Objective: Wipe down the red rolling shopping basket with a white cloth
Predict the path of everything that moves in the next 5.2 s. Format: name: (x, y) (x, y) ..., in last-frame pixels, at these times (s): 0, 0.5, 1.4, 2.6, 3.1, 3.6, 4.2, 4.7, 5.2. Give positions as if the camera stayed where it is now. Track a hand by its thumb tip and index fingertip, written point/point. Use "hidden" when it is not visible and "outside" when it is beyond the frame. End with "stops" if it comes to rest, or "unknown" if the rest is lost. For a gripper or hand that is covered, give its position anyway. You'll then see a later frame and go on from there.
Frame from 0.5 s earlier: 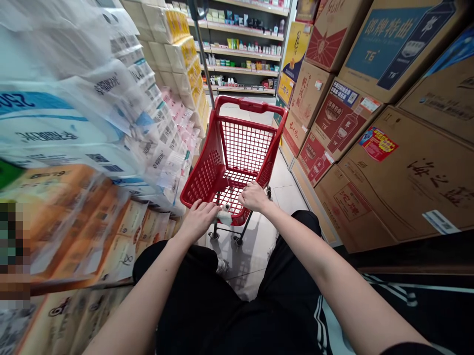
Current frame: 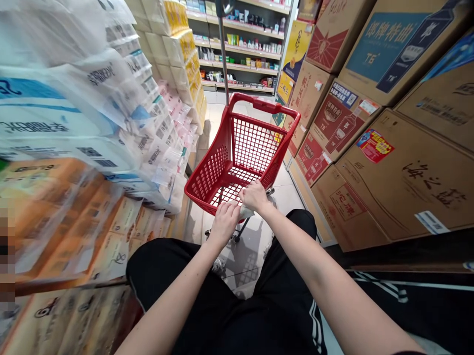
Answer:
red rolling shopping basket: (241, 164) (254, 163) (261, 164) (258, 162) (260, 160) (263, 158) (263, 160) (257, 158) (245, 161)
white cloth: (245, 211) (237, 207) (234, 220) (230, 216) (239, 195) (242, 188) (234, 197) (245, 203) (247, 209)
left hand: (238, 215)/(240, 209) (231, 211)/(234, 204) (232, 213)/(229, 217) (228, 209)/(226, 210) (239, 203)/(243, 198) (242, 203)/(246, 197) (231, 200)/(236, 195) (239, 203)/(239, 203) (239, 208)/(244, 205)
right hand: (242, 190)/(245, 193) (235, 198)/(244, 198) (235, 198)/(242, 200) (239, 191)/(243, 196) (244, 191)/(248, 196) (255, 188)/(260, 196) (258, 187)/(262, 196) (261, 187)/(263, 191) (255, 195)/(256, 198)

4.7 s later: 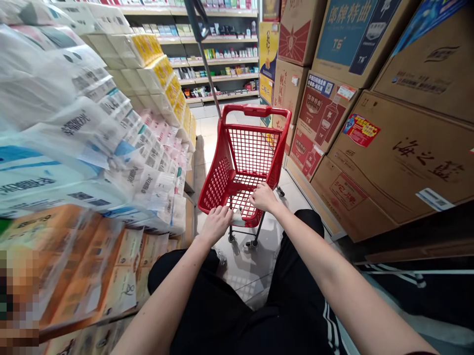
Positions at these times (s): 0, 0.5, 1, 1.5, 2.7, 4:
red rolling shopping basket: (241, 170) (230, 175) (224, 176) (231, 175) (226, 174) (230, 173)
white cloth: (237, 217) (239, 222) (220, 222) (237, 220) (218, 215) (211, 216)
left hand: (230, 219)/(231, 217) (230, 223)/(236, 219) (212, 224)/(216, 219) (230, 223)/(230, 223) (210, 228)/(215, 213) (219, 216)/(213, 218)
right hand: (251, 198)/(254, 201) (246, 207)/(249, 209) (247, 202)/(250, 205) (247, 202)/(253, 209) (248, 200)/(254, 208) (244, 204)/(252, 210)

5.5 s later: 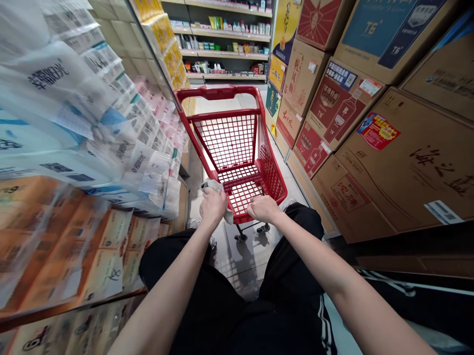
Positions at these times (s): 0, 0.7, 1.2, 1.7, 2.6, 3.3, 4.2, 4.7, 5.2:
white cloth: (216, 191) (216, 188) (222, 215) (225, 215) (230, 214) (219, 201) (232, 195) (243, 194) (234, 184)
left hand: (223, 192)/(213, 192) (219, 186)/(211, 190) (227, 218)/(223, 214) unknown
right hand: (249, 206)/(255, 209) (250, 208)/(255, 211) (252, 207)/(257, 211) (255, 203)/(260, 207) (252, 197)/(258, 202) (250, 197)/(257, 203) (251, 205)/(256, 209) (259, 203)/(263, 206) (261, 201)/(266, 205)

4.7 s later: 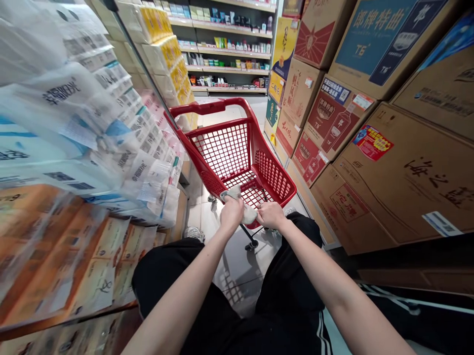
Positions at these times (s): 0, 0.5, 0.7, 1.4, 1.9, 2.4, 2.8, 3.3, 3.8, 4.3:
red rolling shopping basket: (238, 168) (235, 170) (236, 169) (235, 164) (227, 166) (224, 168) (224, 170) (227, 170) stops
white cloth: (240, 204) (232, 194) (233, 193) (215, 187) (236, 193) (230, 192) (238, 194) (207, 183) (235, 190) (231, 189)
left hand: (240, 199)/(233, 200) (228, 186)/(224, 190) (226, 184)/(222, 188) (209, 181)/(205, 178) (236, 192)/(242, 189) (230, 189)/(232, 184) (232, 191)/(236, 188) (202, 181)/(205, 178) (227, 189)/(233, 184) (225, 189)/(234, 181)
right hand: (256, 213)/(260, 216) (258, 211)/(263, 215) (255, 208)/(261, 215) (250, 205)/(253, 205) (258, 204)/(260, 202) (263, 200)/(265, 200) (261, 199)/(266, 199) (268, 196)/(273, 197) stops

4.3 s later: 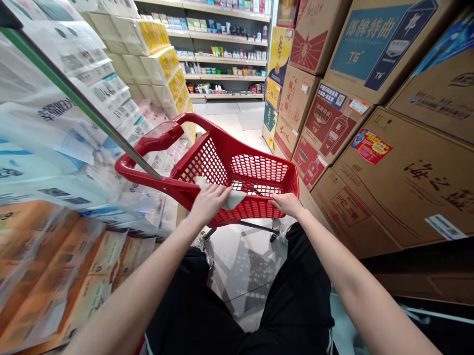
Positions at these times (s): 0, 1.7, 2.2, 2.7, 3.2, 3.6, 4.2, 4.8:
white cloth: (232, 198) (272, 200) (266, 201) (246, 195) (293, 193) (264, 196) (266, 197) (265, 206)
left hand: (226, 199)/(234, 190) (211, 195)/(207, 195) (211, 196)/(207, 196) (223, 195)/(217, 197) (224, 194)/(219, 196) (226, 194)/(222, 195) stops
right hand: (270, 202)/(274, 201) (282, 203)/(274, 194) (272, 202)/(269, 198) (248, 200)/(247, 198) (292, 196)/(296, 190) (264, 197)/(268, 193) (265, 200)/(269, 194) (270, 200)/(266, 199)

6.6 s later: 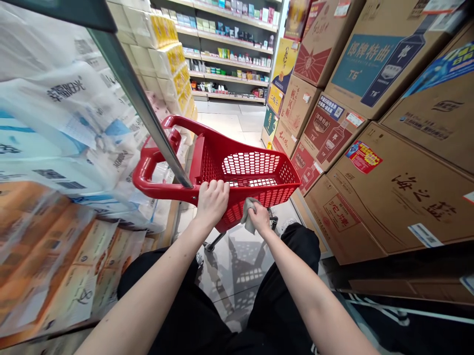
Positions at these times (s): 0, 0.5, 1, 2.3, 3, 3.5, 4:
red rolling shopping basket: (227, 176) (226, 177) (228, 176) (229, 177) (234, 175) (240, 175) (243, 172)
white cloth: (248, 213) (246, 220) (239, 185) (246, 193) (218, 187) (258, 187) (244, 186)
left hand: (226, 193)/(227, 192) (226, 194)/(230, 186) (205, 195)/(215, 181) (192, 190)/(183, 175) (203, 192)/(194, 177) (224, 195)/(212, 176) (230, 192)/(213, 170)
right hand: (251, 211)/(250, 209) (247, 216)/(246, 214) (244, 194)/(243, 183) (249, 194)/(248, 187) (223, 194)/(217, 183) (264, 187)/(262, 181) (251, 186)/(246, 178)

